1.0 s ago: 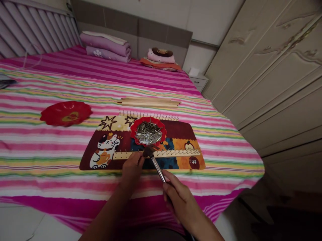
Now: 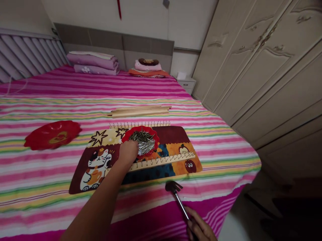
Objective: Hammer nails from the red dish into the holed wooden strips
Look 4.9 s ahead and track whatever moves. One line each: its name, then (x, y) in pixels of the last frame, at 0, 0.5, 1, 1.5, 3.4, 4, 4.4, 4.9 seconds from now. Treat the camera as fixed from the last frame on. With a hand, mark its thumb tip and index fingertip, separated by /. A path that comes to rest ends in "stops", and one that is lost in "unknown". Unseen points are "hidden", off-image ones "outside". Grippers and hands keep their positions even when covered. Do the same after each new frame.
left hand: (136, 147)/(137, 148) (135, 147)/(136, 148) (128, 168)/(128, 164) (131, 167)/(130, 166) (136, 148)/(138, 149) (135, 145)/(135, 142) (117, 173)/(119, 165) (121, 170)/(121, 167)

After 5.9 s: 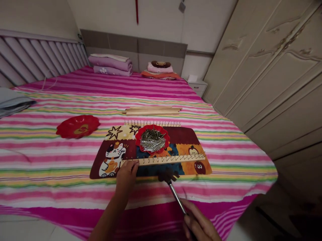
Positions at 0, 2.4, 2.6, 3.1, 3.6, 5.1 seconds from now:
claw hammer: (176, 195) (189, 201) (188, 202) (189, 203) (171, 193) hidden
wooden strip studded with nails: (164, 160) (164, 160) (164, 160) (164, 160) (164, 160) (171, 160)
left hand: (137, 163)/(139, 163) (139, 145)/(136, 144) (126, 159)/(123, 159) (129, 162)/(128, 161) (131, 164)/(132, 165) (133, 167)/(133, 162)
right hand: (183, 210)/(175, 196) (198, 214)/(189, 206) (197, 214)/(190, 206) (197, 214)/(190, 206) (180, 209)/(172, 193) unknown

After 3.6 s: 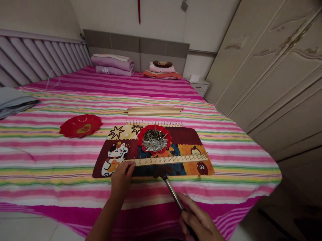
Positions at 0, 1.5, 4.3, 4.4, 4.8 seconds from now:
wooden strip studded with nails: (165, 160) (173, 160) stops
left hand: (133, 164)/(134, 165) (135, 166)/(135, 161) (142, 162)/(140, 161) (142, 162)/(140, 161) (142, 163)/(143, 162)

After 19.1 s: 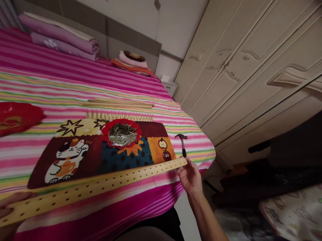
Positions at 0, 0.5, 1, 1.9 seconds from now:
wooden strip with empty holes: (113, 181) (120, 175) (130, 173) (131, 172)

